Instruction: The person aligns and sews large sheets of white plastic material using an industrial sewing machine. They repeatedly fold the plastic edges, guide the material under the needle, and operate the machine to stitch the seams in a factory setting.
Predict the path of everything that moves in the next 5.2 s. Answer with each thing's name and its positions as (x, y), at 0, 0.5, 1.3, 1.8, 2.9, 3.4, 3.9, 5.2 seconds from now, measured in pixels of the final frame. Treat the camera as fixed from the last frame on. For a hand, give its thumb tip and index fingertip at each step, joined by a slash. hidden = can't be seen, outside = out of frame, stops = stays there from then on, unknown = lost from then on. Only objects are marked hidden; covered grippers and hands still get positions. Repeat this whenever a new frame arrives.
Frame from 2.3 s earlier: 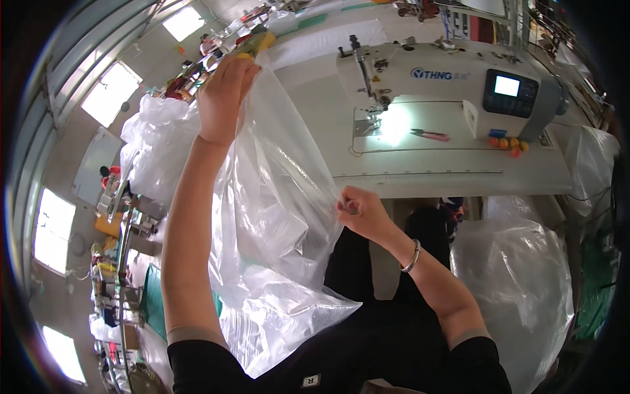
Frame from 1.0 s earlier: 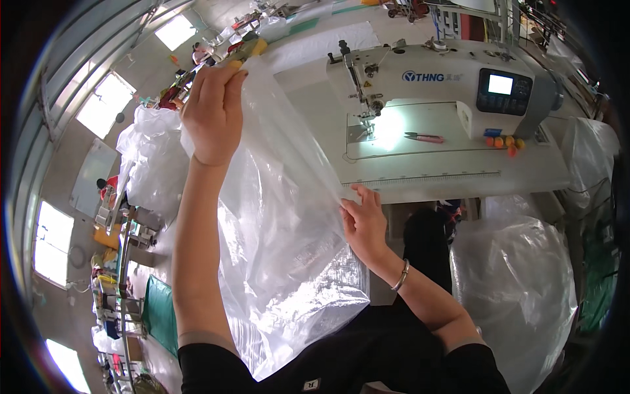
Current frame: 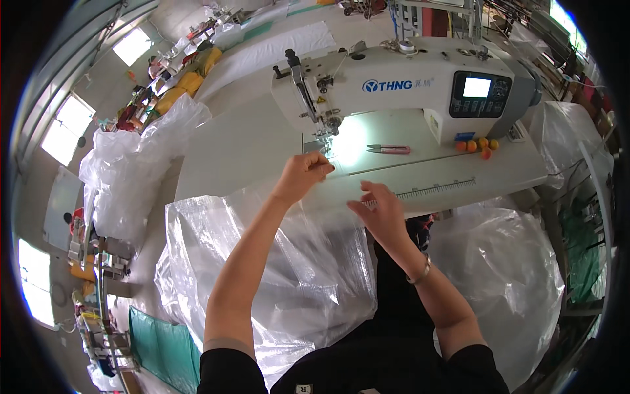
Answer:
large translucent white plastic sheet: (276, 276) (273, 267) (275, 262) (271, 262) (259, 265) (254, 250) stops
left hand: (331, 168)/(328, 170) (331, 168)/(329, 172) (327, 164)/(324, 169) (327, 163)/(323, 173) (339, 190)/(331, 169) (336, 186)/(329, 163) (337, 174)/(330, 160) (335, 181)/(321, 160)
right hand: (353, 203)/(361, 195) (339, 186)/(339, 187) (354, 261)/(354, 245) (336, 187)/(334, 169) (344, 166)/(340, 163) (339, 157)/(339, 158) (345, 127)/(345, 133) (340, 135)/(349, 146)

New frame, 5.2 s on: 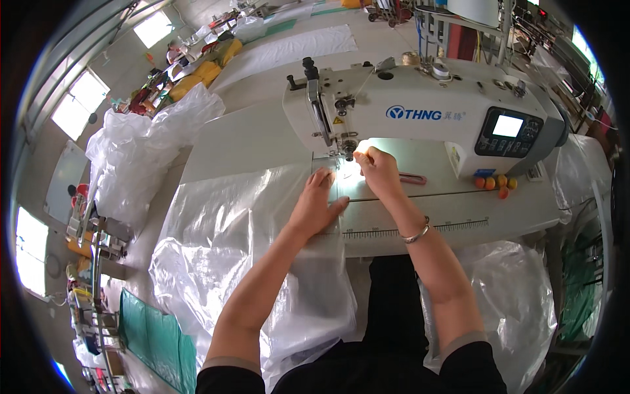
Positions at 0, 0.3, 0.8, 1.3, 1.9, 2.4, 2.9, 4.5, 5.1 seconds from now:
large translucent white plastic sheet: (254, 261) (252, 254) (259, 273) (245, 295) (240, 313) (245, 305) (234, 307) (245, 253) (245, 251)
left hand: (344, 202)/(332, 177) (344, 182)/(334, 162) (318, 351)/(302, 322) (309, 359)/(292, 333) (278, 353)/(288, 345) (317, 358)/(318, 349) (325, 362)/(319, 361) (354, 303)/(351, 303) (337, 237)/(344, 224)
right hand: (355, 153)/(363, 165) (358, 198)/(364, 204) (363, 309)/(371, 289) (305, 381)/(288, 366) (303, 393)/(298, 388) (317, 387)/(321, 379) (333, 291)/(326, 277) (352, 219)/(355, 211) (342, 253)/(344, 241)

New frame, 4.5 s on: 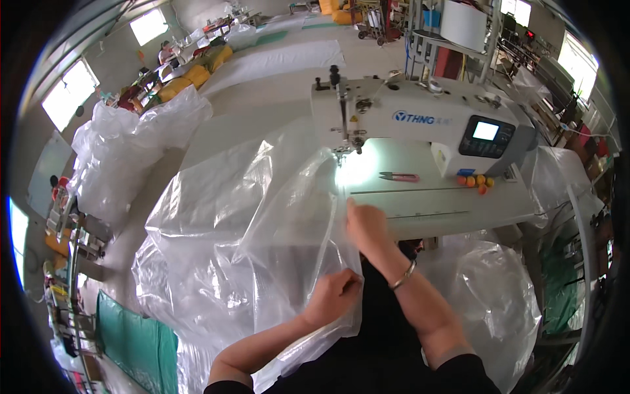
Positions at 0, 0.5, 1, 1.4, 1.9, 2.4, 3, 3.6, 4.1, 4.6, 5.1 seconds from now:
large translucent white plastic sheet: (251, 241) (252, 239) (257, 216) (249, 211) (258, 239) (263, 243) (272, 265) (271, 274) (261, 265) (247, 252) (249, 240)
left hand: (359, 286)/(356, 287) (339, 228)/(346, 216) (332, 199)/(339, 190) (325, 172)/(329, 161) (270, 239)/(269, 212) (248, 214)/(258, 193) (344, 331)/(353, 300) (339, 322)/(332, 316) (329, 325)/(329, 323) (342, 328)/(340, 327) (350, 332)/(347, 328)
right hand: (351, 213)/(354, 206) (343, 244)/(345, 233) (340, 220)/(340, 210) (342, 192)/(343, 187) (335, 286)/(323, 272) (349, 314)/(340, 303) (335, 344)/(332, 340) (336, 352)/(340, 348) (323, 356)/(331, 347) (324, 305)/(321, 296) (351, 183)/(352, 180)

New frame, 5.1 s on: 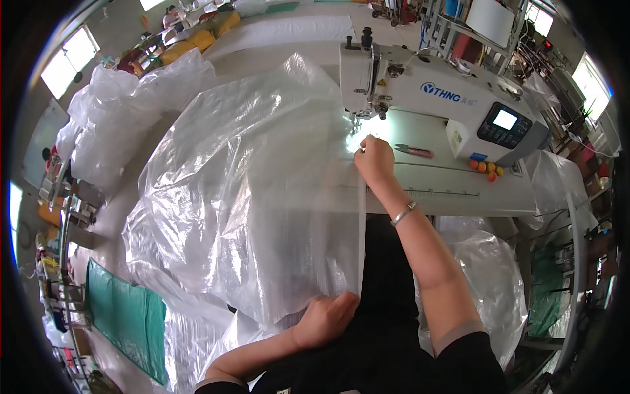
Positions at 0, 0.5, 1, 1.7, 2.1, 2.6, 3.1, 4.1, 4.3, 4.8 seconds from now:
large translucent white plastic sheet: (251, 202) (248, 192) (248, 198) (250, 200) (247, 200) (248, 190) (256, 199) (255, 176) (250, 181) (257, 194)
left hand: (355, 307)/(352, 302) (344, 290)/(342, 286) (361, 276)/(356, 275) (371, 262)/(365, 263) (367, 260)/(362, 261) (351, 241)/(352, 241) (394, 242)/(396, 224) (351, 159)/(353, 142) (349, 157)/(351, 140) (349, 208)/(358, 184)
right hand: (362, 151)/(363, 148) (359, 158)/(361, 154) (363, 157)/(363, 157) (362, 144)/(366, 152) (358, 155)/(361, 155) (359, 152)/(360, 154) (371, 218)/(373, 201) (355, 190)/(356, 174) (355, 194)/(360, 175) (363, 236)/(361, 241)

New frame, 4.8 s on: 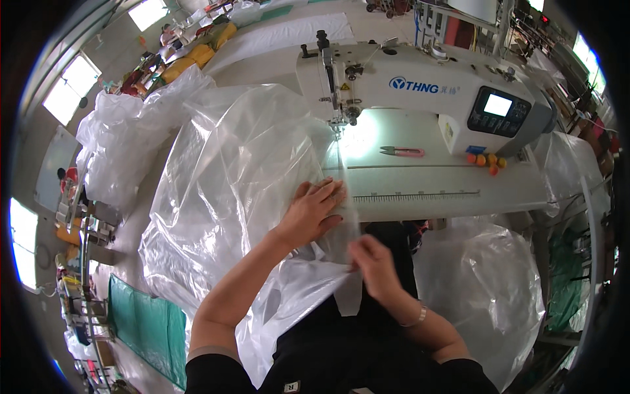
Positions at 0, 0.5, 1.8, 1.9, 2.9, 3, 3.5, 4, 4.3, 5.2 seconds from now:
large translucent white plastic sheet: (244, 212) (248, 217) (242, 203) (243, 200) (245, 196) (253, 193) (241, 195) (242, 201) (243, 239) (223, 230)
left hand: (337, 218)/(344, 193) (356, 233)/(361, 203) (329, 189)/(337, 180) (328, 182)/(337, 174) (316, 161)/(323, 155) (301, 129)/(306, 125) (340, 180)/(345, 157) (244, 147)/(243, 133) (250, 288)/(243, 257) (163, 239)/(161, 227)
right hand: (351, 245)/(351, 250) (364, 199)/(373, 193) (342, 202)/(344, 183) (342, 196)/(343, 176) (343, 167)/(344, 150) (345, 167)/(345, 151) (361, 132)/(361, 141) (339, 165)/(340, 156) (363, 141)/(362, 138) (300, 261)/(301, 255)

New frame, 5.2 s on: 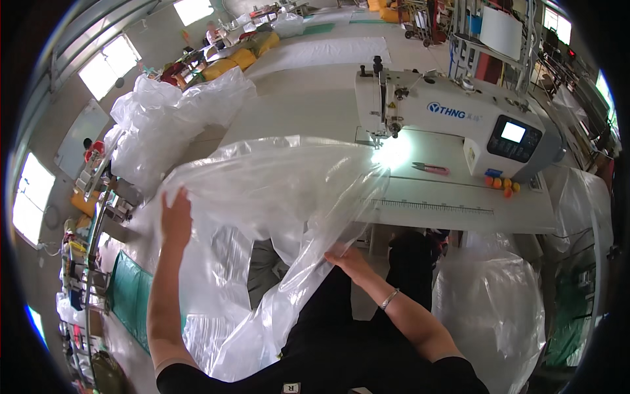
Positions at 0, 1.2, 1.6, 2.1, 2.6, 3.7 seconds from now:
large translucent white plastic sheet: (261, 217) (261, 203) (251, 207) (253, 202) (252, 208) (281, 216)
left hand: (199, 214)/(199, 203) (200, 228)/(197, 211) (256, 181)/(255, 160) (222, 145)/(222, 141) (304, 321)/(314, 303) (369, 208)/(376, 182)
right hand: (328, 256)/(328, 252) (303, 300)/(305, 309) (338, 306)/(343, 302) (313, 217)/(304, 190) (301, 275)/(295, 255) (367, 266)/(355, 264)

